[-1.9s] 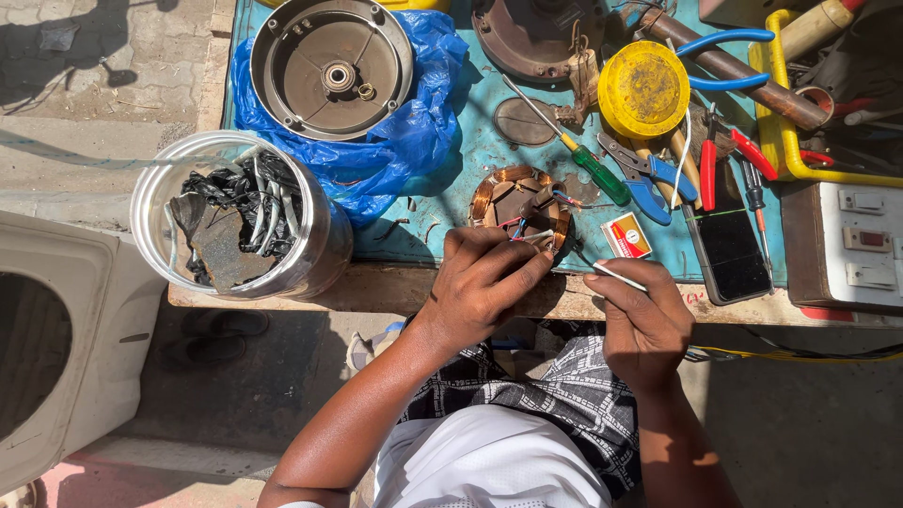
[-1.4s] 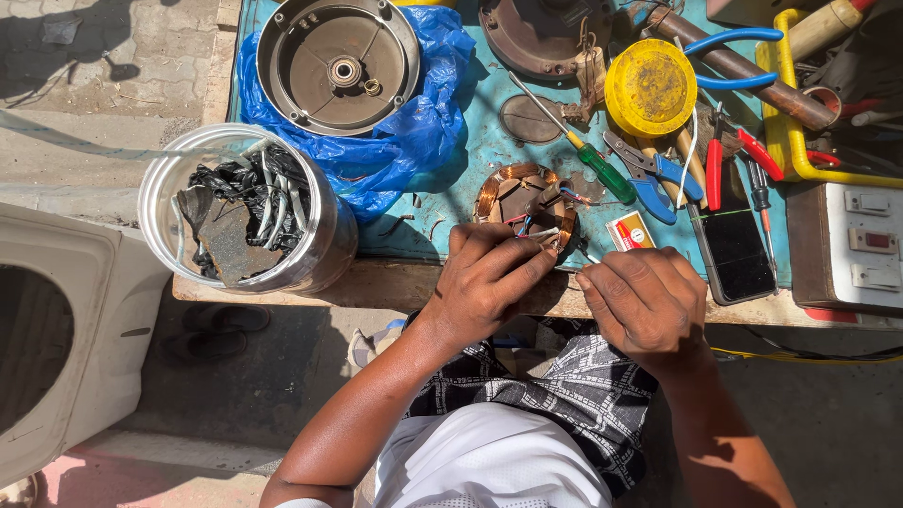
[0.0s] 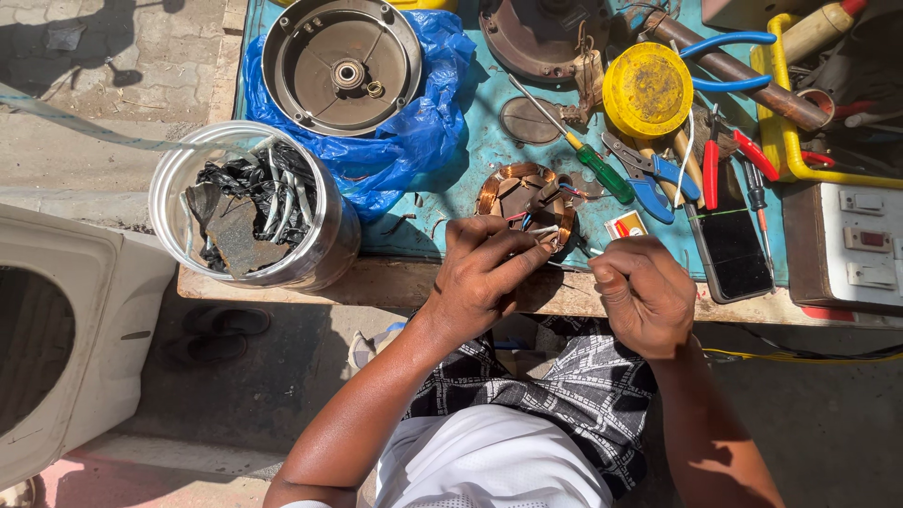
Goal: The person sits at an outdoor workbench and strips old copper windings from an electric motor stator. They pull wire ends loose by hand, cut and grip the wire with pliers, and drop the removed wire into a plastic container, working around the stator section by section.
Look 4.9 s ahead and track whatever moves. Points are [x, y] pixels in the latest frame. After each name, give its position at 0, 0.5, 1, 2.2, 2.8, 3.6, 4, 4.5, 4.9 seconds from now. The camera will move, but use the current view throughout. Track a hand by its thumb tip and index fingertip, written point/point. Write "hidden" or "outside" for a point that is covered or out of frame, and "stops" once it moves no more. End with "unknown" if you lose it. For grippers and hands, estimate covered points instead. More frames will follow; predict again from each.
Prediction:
short white insulation sleeve: [595, 253] [593, 274] [592, 269] [559, 263] [555, 249] [538, 251] [539, 253] [555, 254] [549, 254]
left hand: [522, 287]/[551, 247] [527, 284]/[548, 247] [530, 283]/[551, 247] [523, 285]/[550, 244] [520, 271]/[537, 222] [523, 267]/[523, 234] [524, 268]/[524, 238] [516, 273]/[527, 239] [533, 275]/[538, 243]
right hand: [596, 265]/[598, 256] [606, 282]/[609, 271] [606, 275]/[607, 263] [566, 267]/[572, 261] [553, 253]/[562, 244] [542, 264]/[549, 251] [542, 265]/[548, 249] [561, 262]/[564, 243] [560, 261]/[565, 251]

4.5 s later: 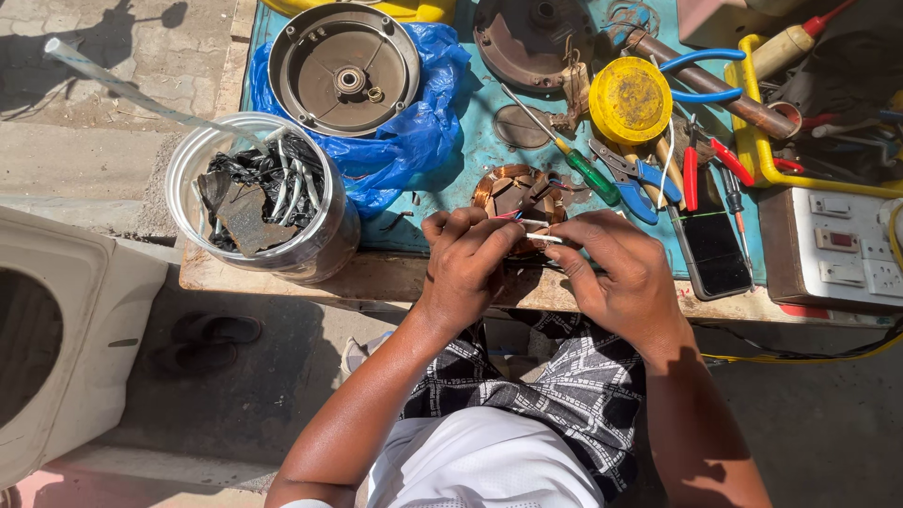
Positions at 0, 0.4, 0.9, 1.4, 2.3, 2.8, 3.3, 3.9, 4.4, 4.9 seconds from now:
right hand: [550, 247]/[554, 228] [550, 247]/[555, 238] [540, 248]/[543, 240] [524, 250]/[525, 229] [539, 252]/[544, 244] [542, 252]/[539, 239] [533, 253]/[537, 241] [545, 249]/[539, 249] [538, 275]/[525, 248] [533, 255]/[534, 248]

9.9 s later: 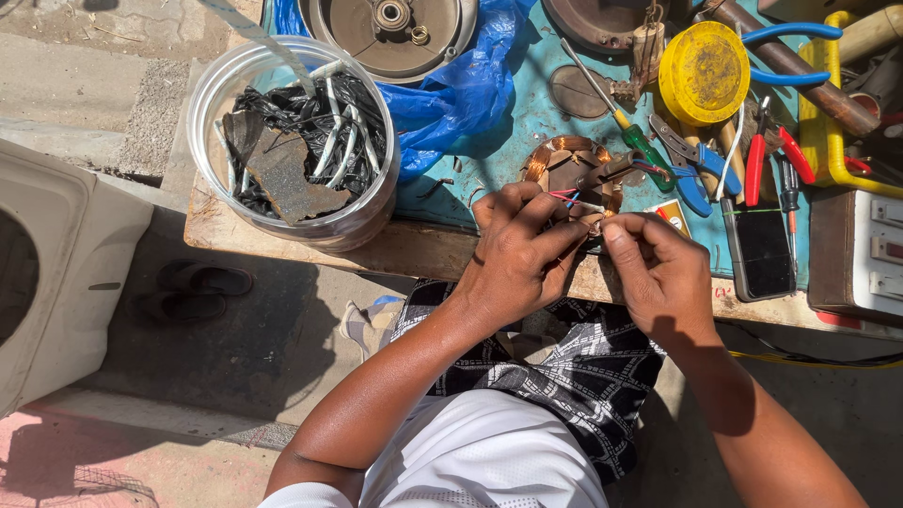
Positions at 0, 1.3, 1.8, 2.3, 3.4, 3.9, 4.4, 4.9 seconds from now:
copper-wound motor stator: [571, 185] [573, 185] [579, 185] [585, 188] [596, 186] [591, 191] stops
red-handled cutting pliers: [769, 144] [769, 144] [769, 144] [769, 144] [709, 322] [645, 298] [621, 279] [617, 273]
left hand: [577, 251]/[591, 223] [579, 251]/[595, 219] [581, 250]/[602, 218] [591, 249]/[601, 225] [600, 252]/[613, 228] [606, 246]/[607, 224] stops
right hand: [612, 236]/[606, 231] [599, 242]/[606, 220] [598, 239]/[603, 227] [777, 178]/[834, 152] [693, 368]/[675, 281] [639, 326]/[648, 256] [619, 313]/[624, 259] [615, 304]/[627, 275]

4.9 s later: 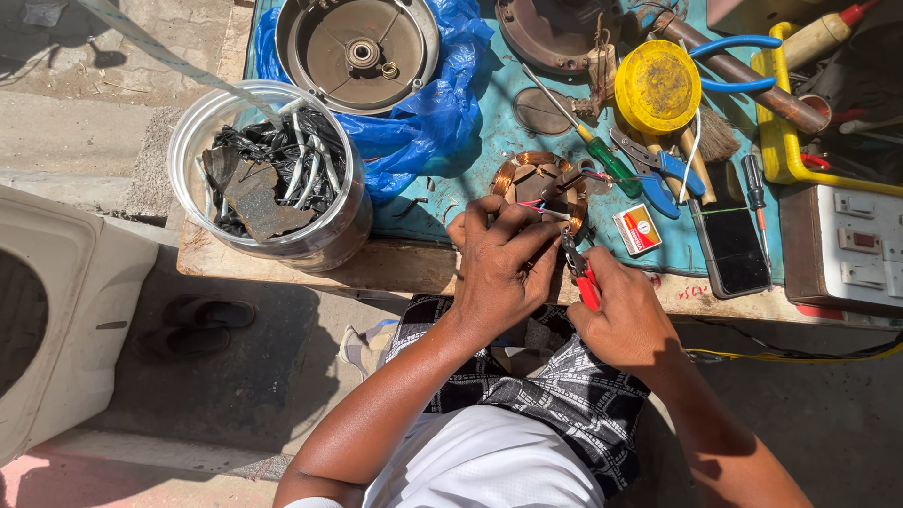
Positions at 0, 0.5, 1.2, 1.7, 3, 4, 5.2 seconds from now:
copper-wound motor stator: [539, 198] [540, 197] [559, 201] [562, 202] [567, 203] [576, 204] [564, 203]
red-handled cutting pliers: [581, 275] [605, 272] [733, 153] [741, 155] stops
left hand: [557, 246]/[557, 226] [556, 245]/[562, 225] [554, 261]/[566, 226] [533, 261]/[554, 223] [521, 244]/[567, 230] [533, 233]/[577, 188] [531, 224]/[547, 157]
right hand: [582, 304]/[591, 276] [598, 295]/[601, 270] [730, 147]/[744, 141] [580, 245]/[563, 225] [573, 239]/[573, 229] [591, 249]/[593, 218] [559, 225]/[562, 214]

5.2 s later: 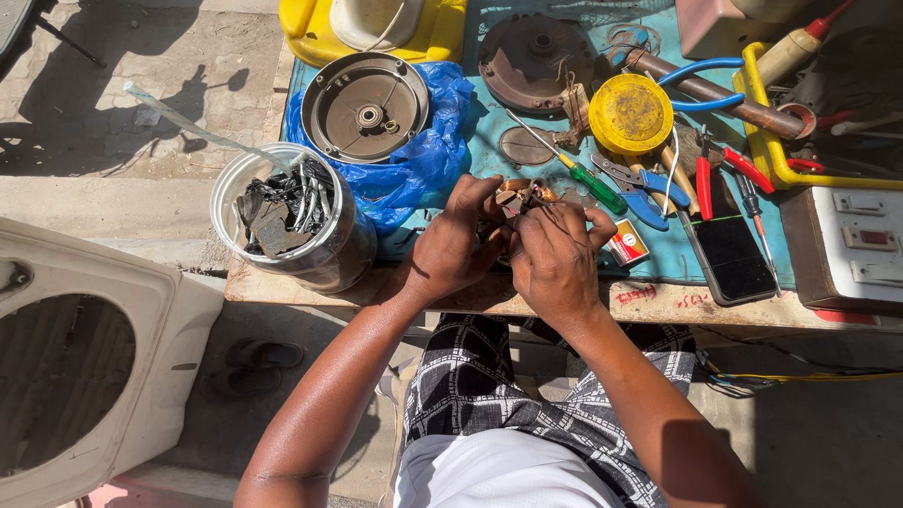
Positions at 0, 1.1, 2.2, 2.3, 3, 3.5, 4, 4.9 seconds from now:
left hand: [498, 237]/[495, 178] [481, 242]/[484, 217] [488, 259]/[505, 226] [489, 252]/[506, 227] [487, 253]/[500, 237] [485, 248]/[496, 229] [482, 246]/[494, 231] [484, 253]/[498, 236]
right hand: [519, 236]/[518, 225] [500, 239]/[508, 229] [512, 232]/[516, 218] [522, 237]/[523, 221] [520, 252]/[519, 238] stops

